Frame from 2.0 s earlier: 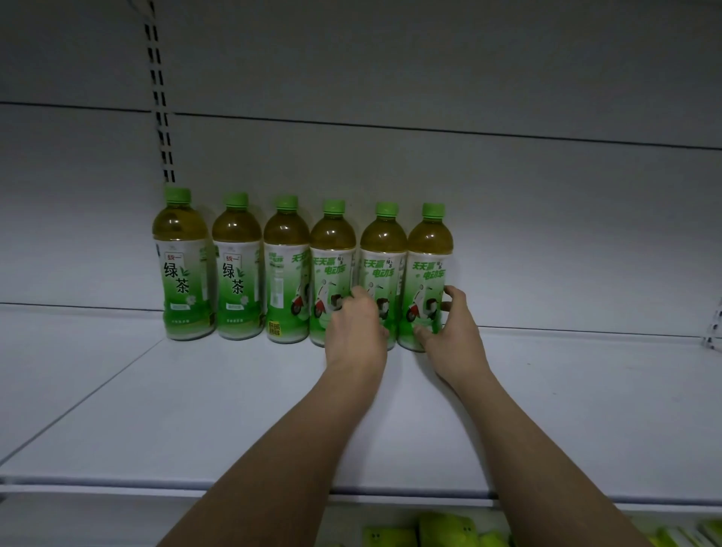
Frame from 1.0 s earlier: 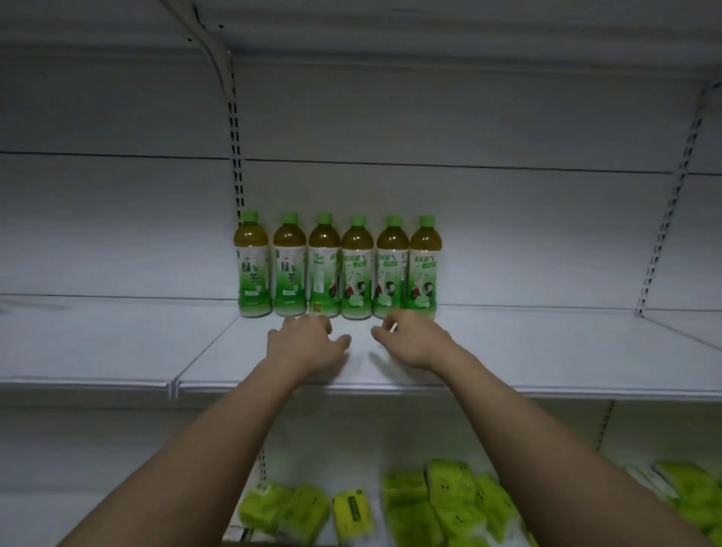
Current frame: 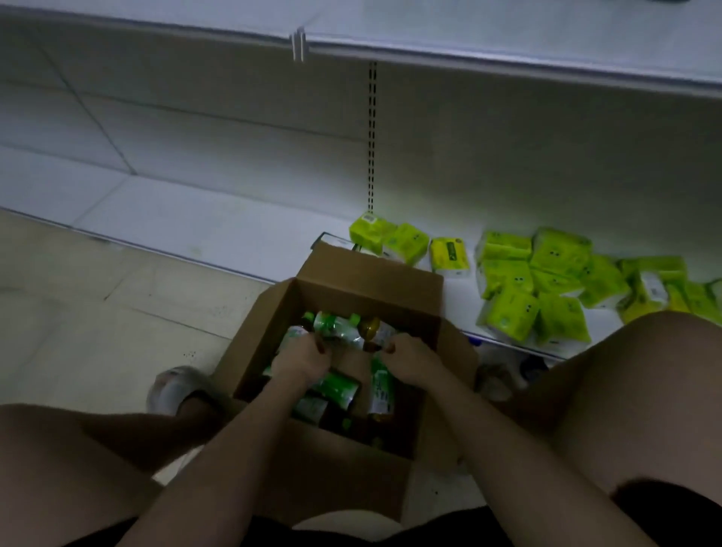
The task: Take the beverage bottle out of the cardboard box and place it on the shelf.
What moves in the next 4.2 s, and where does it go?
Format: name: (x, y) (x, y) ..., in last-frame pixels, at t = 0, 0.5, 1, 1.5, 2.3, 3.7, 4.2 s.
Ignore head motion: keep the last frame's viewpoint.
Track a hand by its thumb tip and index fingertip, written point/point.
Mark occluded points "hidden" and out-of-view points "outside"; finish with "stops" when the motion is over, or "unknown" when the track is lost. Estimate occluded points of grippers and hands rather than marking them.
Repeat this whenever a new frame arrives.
green tea bottle: (290, 344) (290, 344) (298, 351) (308, 359) (336, 315) outside outside
green tea bottle: (381, 389) (381, 389) (375, 389) (395, 394) (380, 328) outside outside
left hand: (330, 347)/(325, 353) (305, 365)/(288, 344) (309, 371)/(284, 354) (321, 370)/(291, 359) (349, 340)/(333, 316) outside outside
right hand: (379, 351)/(393, 364) (374, 376)/(376, 376) (385, 398)/(365, 374) (394, 403)/(377, 392) (367, 329)/(369, 320) outside outside

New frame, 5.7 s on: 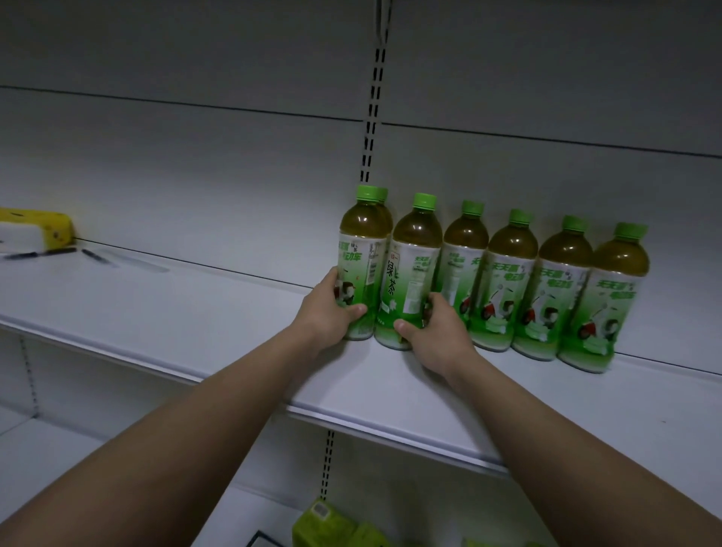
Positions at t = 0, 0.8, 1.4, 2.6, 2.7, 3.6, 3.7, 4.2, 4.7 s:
left hand: (366, 304)/(357, 274) (374, 325)/(346, 311) outside outside outside outside outside outside outside
right hand: (394, 320)/(411, 294) (402, 315)/(410, 344) outside outside outside outside outside outside outside

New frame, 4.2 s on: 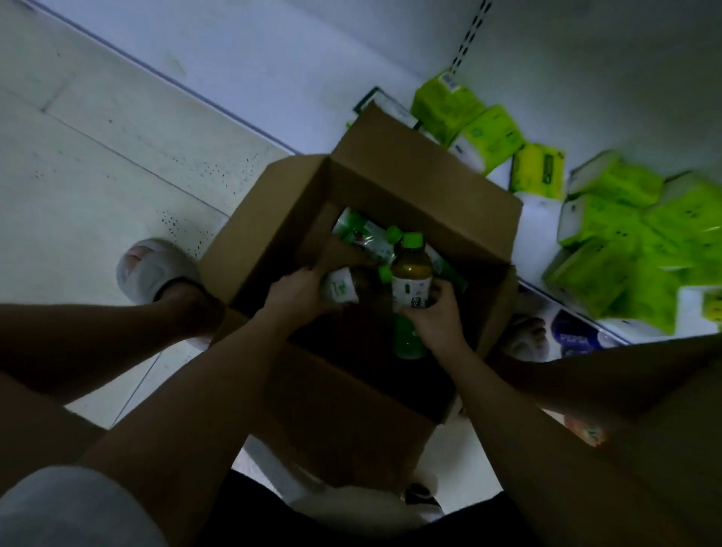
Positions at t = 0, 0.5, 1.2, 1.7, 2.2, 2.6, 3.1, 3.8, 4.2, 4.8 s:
green tea bottle: (412, 295) (456, 293) hidden hidden hidden hidden hidden hidden hidden hidden
green tea bottle: (335, 286) (372, 260) hidden hidden hidden hidden hidden hidden hidden hidden
left hand: (343, 306)/(328, 272) (365, 235)/(382, 231) unknown
right hand: (393, 308)/(422, 282) (433, 283)/(442, 240) unknown

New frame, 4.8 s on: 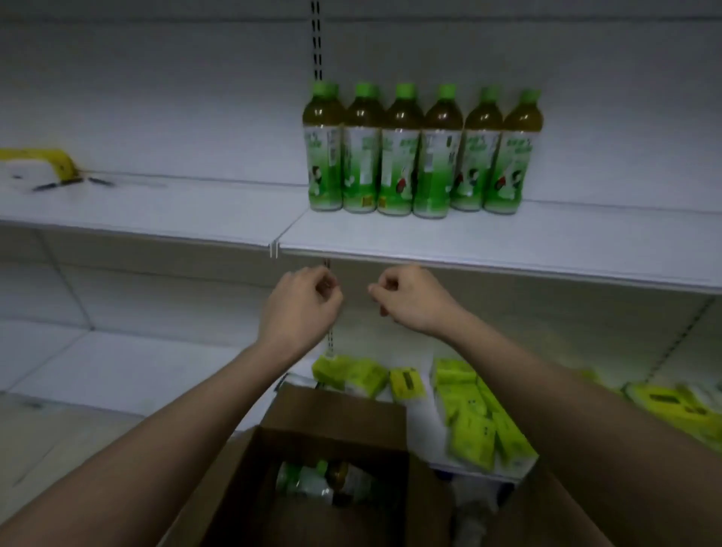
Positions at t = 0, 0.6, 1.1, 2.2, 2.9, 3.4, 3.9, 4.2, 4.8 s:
green tea bottle: (307, 482) (307, 482) (307, 482) (303, 545) (295, 532) (298, 462) (313, 380) (336, 283) (459, 180)
green tea bottle: (359, 483) (359, 483) (359, 483) outside (345, 520) (362, 441) (371, 380) (409, 301) (537, 183)
left hand: (336, 287)/(337, 290) (281, 463)/(280, 469) (300, 508)/(303, 487) outside/(297, 528) outside/(295, 538) (296, 480)/(304, 463) (307, 349)/(340, 367) (344, 263)/(365, 268) (493, 161)/(469, 152)
right hand: (369, 284)/(378, 305) (362, 458)/(371, 472) (351, 520)/(361, 487) outside/(347, 545) (342, 539)/(344, 512) (362, 439)/(355, 439) (374, 353)/(347, 369) (419, 276)/(383, 283) (561, 154)/(528, 163)

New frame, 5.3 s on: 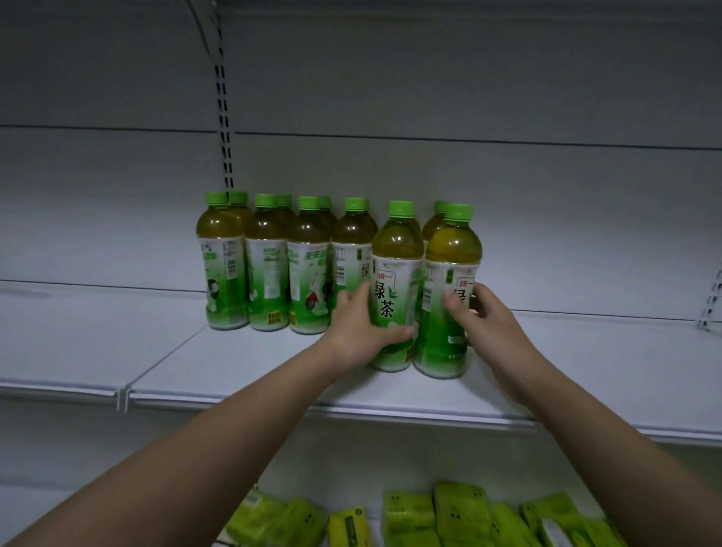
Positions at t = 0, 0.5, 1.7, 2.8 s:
green tea bottle: (395, 286) (397, 271) (389, 268) (389, 268)
green tea bottle: (448, 292) (440, 277) (429, 267) (429, 267)
left hand: (415, 330)/(380, 282) (397, 304)/(381, 289) (289, 301)/(227, 230) (336, 311)/(295, 231)
right hand: (443, 291)/(442, 283) (428, 303)/(444, 288) (284, 277)/(304, 220) (368, 284)/(412, 219)

